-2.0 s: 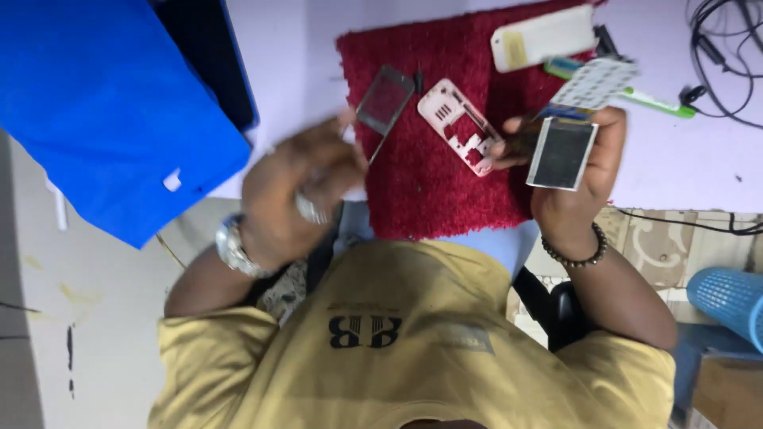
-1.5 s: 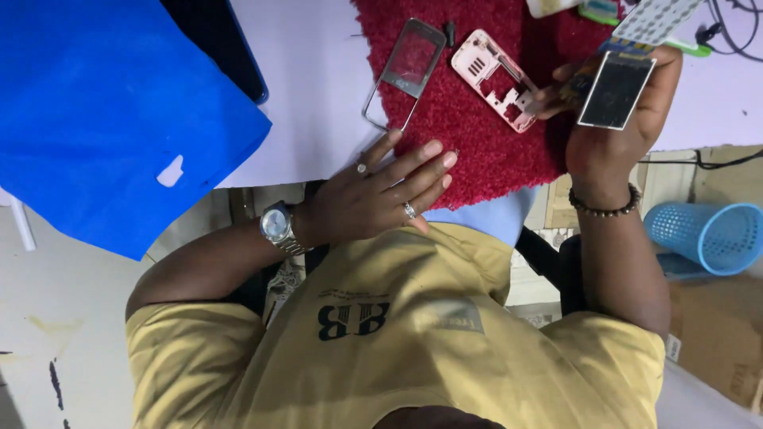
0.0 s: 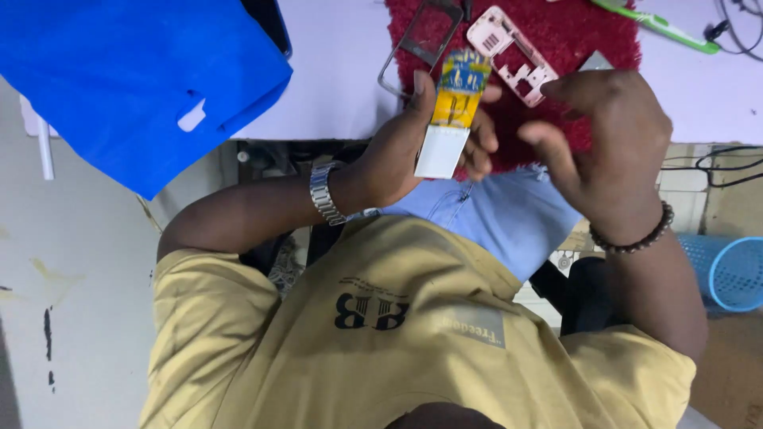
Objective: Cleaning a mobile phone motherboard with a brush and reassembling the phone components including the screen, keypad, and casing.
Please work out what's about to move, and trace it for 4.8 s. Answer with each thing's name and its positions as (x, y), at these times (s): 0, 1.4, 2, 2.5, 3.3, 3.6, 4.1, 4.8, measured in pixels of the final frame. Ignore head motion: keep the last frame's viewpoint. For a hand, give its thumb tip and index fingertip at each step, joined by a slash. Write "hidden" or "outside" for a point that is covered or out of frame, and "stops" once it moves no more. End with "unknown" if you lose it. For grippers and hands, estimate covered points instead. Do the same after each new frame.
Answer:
phone motherboard with screen: (453, 113) (363, 123) (385, 86) (486, 85) (459, 54) (451, 55) (445, 50) (449, 67)
silver phone front casing with clear window: (421, 45) (431, 33) (458, 51) (477, 92) (579, 61) (510, 89) (475, 102) (475, 102)
rubber keypad, red front and grey back: (595, 63) (595, 63) (595, 63) (595, 63) (595, 63) (595, 63) (594, 76) (597, 84)
left hand: (421, 77)/(502, 99) (313, 119)/(406, 131) (334, 71)/(430, 65) (449, 66)/(531, 67) (467, 42)/(492, 29) (453, 39)/(478, 20) (454, 37)/(466, 23) (458, 64)/(474, 29)
right hand: (514, 133)/(548, 99) (394, 103)/(403, 44) (479, 103)/(485, 61) (470, 163)/(491, 140) (587, 109)/(605, 133) (506, 144)/(525, 146) (566, 98)/(601, 50) (602, 89)/(616, 55)

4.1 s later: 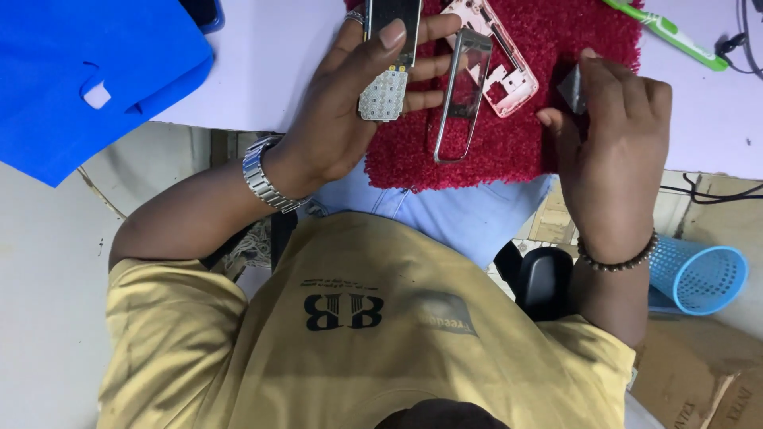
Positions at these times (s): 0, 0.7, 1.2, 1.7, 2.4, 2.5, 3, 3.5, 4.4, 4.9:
phone motherboard with screen: (389, 48) (385, 74) (340, 59) (340, 49) (350, 52) (349, 53) (355, 53) (358, 56) (364, 53) (372, 58)
rubber keypad, red front and grey back: (573, 89) (573, 102) (469, 126) (463, 124) (464, 122) (466, 120) (467, 117) (467, 121) (484, 114) (492, 119)
left hand: (395, 35)/(420, 12) (392, 75)/(422, 26) (350, 51)/(361, 4) (357, 44)/outside (370, 49)/(371, 2) (363, 41)/outside (356, 61)/(375, 14) (375, 57)/(389, 12) (377, 86)/(381, 33) (380, 53)/(397, 6)
right hand: (539, 112)/(587, 59) (577, 112)/(600, 70) (476, 123)/(505, 120) (447, 153)/(489, 95) (451, 141)/(456, 128) (452, 146)/(457, 132) (447, 128)/(487, 75) (452, 138)/(467, 133) (464, 143)/(487, 86) (476, 141)/(492, 84)

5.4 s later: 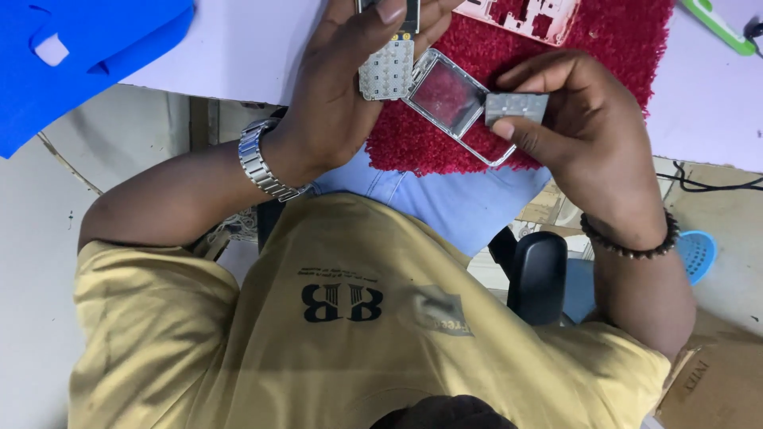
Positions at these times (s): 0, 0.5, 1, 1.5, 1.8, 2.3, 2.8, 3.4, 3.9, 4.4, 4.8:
phone motherboard with screen: (387, 24) (406, 36) (413, 45) (407, 47) (409, 49) (414, 49) (420, 60) (410, 54) (411, 60) (415, 59) (417, 59)
silver phone front casing with clear window: (461, 107) (476, 66) (471, 73) (474, 71) (475, 73) (476, 73) (493, 84) (493, 68) (493, 73) (494, 83) (493, 76)
rubber keypad, red front and grey back: (516, 110) (536, 92) (509, 108) (490, 112) (491, 114) (483, 116) (495, 122) (495, 116) (496, 121) (495, 132) (499, 119)
left hand: (393, 16)/outside (428, 68)/outside (412, 57)/outside (403, 54)/outside (404, 55)/outside (423, 87)/(440, 10) (406, 85)/(453, 20) (400, 60)/outside (397, 62)/(453, 13) (406, 72)/(445, 25) (398, 72)/outside
right hand: (499, 125)/(529, 92) (521, 100)/(564, 82) (497, 110)/(526, 97) (491, 107)/(535, 37) (477, 120)/(512, 46) (468, 115)/(497, 85) (488, 118)/(518, 104) (487, 127)/(504, 94) (477, 142)/(492, 100) (482, 153)/(497, 99) (480, 126)/(505, 102)

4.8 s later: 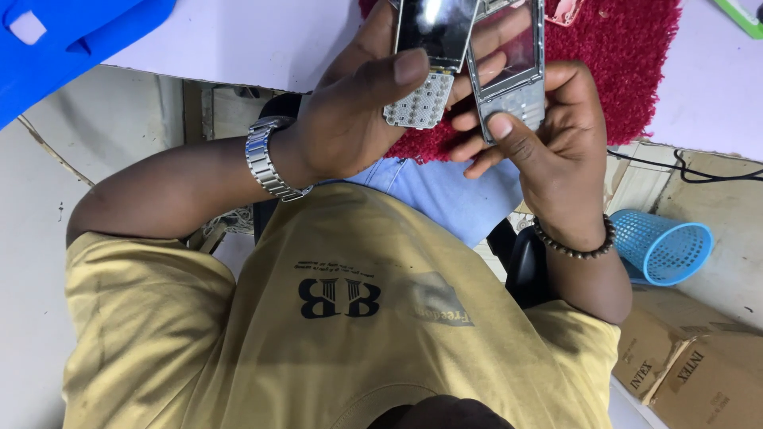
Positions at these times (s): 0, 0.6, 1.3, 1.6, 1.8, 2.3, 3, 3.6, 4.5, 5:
phone motherboard with screen: (430, 45) (433, 53) (425, 45) (424, 45) (425, 48) (432, 50) (443, 66) (451, 86) (455, 99) (460, 116)
silver phone front casing with clear window: (507, 66) (502, 68) (496, 66) (498, 66) (498, 66) (499, 74) (509, 75) (519, 84) (521, 95) (525, 99)
rubber keypad, red front and grey back: (513, 111) (509, 113) (501, 111) (504, 108) (504, 108) (504, 116) (511, 119) (517, 129) (517, 135) (522, 136)
left hand: (411, 58)/outside (425, 85)/outside (432, 68)/outside (431, 74)/(452, 6) (432, 79)/(456, 7) (439, 79)/(466, 8) (438, 119)/(472, 4) (435, 151)/(466, 39) (443, 167)/(480, 51) (446, 186)/(489, 74)
right hand: (493, 117)/(520, 93) (486, 119)/(500, 96) (523, 143)/(499, 89) (502, 134)/(498, 90) (498, 135)/(499, 92) (489, 143)/(512, 96) (513, 117)/(513, 111) (519, 121)/(524, 106) (527, 120)/(516, 113) (502, 128)/(500, 112)

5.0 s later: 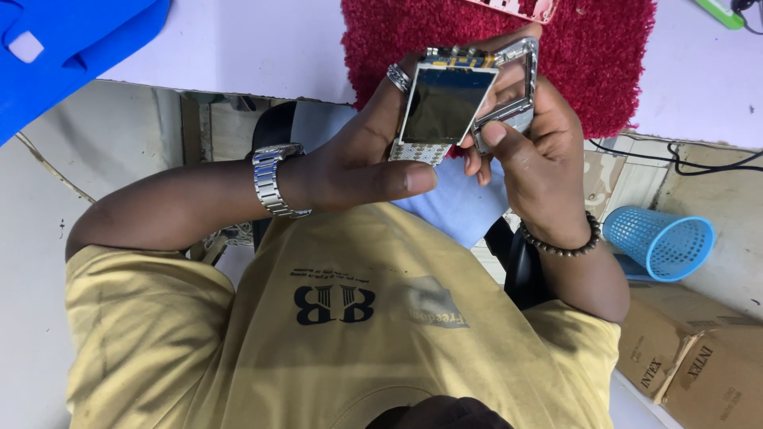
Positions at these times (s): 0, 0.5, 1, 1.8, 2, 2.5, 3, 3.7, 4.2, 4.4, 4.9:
phone motherboard with screen: (441, 111) (443, 119) (443, 108) (429, 94) (430, 96) (415, 61) (410, 63) (396, 47) (376, 60) stops
silver phone front casing with clear window: (505, 93) (511, 96) (507, 90) (496, 82) (497, 81) (490, 66) (495, 69) (507, 79) (440, 145) (457, 168) (456, 164)
rubber keypad, red front and grey back: (505, 129) (507, 126) (509, 125) (499, 122) (500, 119) (500, 110) (506, 110) (524, 126) (473, 167) stops
left hand: (430, 178)/(468, 69) (431, 191)/(474, 82) (431, 175)/(472, 76) (417, 157)/(440, 51) (418, 163)/(445, 54) (407, 112)/(445, 3) (404, 122)/(436, 13) (428, 57)/(381, 50) (445, 54)/(461, 5) (471, 194)/(445, 135) (461, 180)/(428, 151)
right hand: (485, 122)/(483, 107) (490, 124)/(488, 96) (492, 119)/(491, 99) (497, 118)/(516, 108) (494, 114)/(515, 101) (514, 112)/(503, 84) (511, 119)/(493, 81) (530, 136)/(512, 97) (477, 182)/(477, 148) (467, 193)/(461, 164) (490, 184)/(494, 157)

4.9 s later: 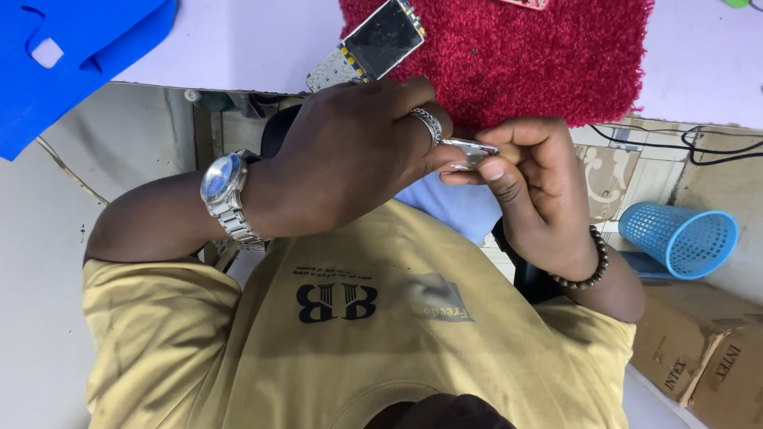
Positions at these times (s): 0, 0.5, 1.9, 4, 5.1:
phone motherboard with screen: (370, 50) (370, 50) (370, 50) (379, 45) (434, 27)
silver phone front casing with clear window: (455, 148) (459, 150) (458, 134) (550, 68) (536, 66)
rubber keypad, red front and grey back: (473, 154) (475, 157) (478, 139) (519, 129) (517, 132)
left hand: (460, 163)/(427, 136) (465, 157)/(432, 139) (469, 141)/(438, 117) (428, 108)/(327, 62) (407, 18)/outside
right hand: (490, 166)/(494, 140) (490, 167)/(498, 149) (491, 151)/(487, 131) (563, 125)/(533, 49) (537, 151)/(537, 50)

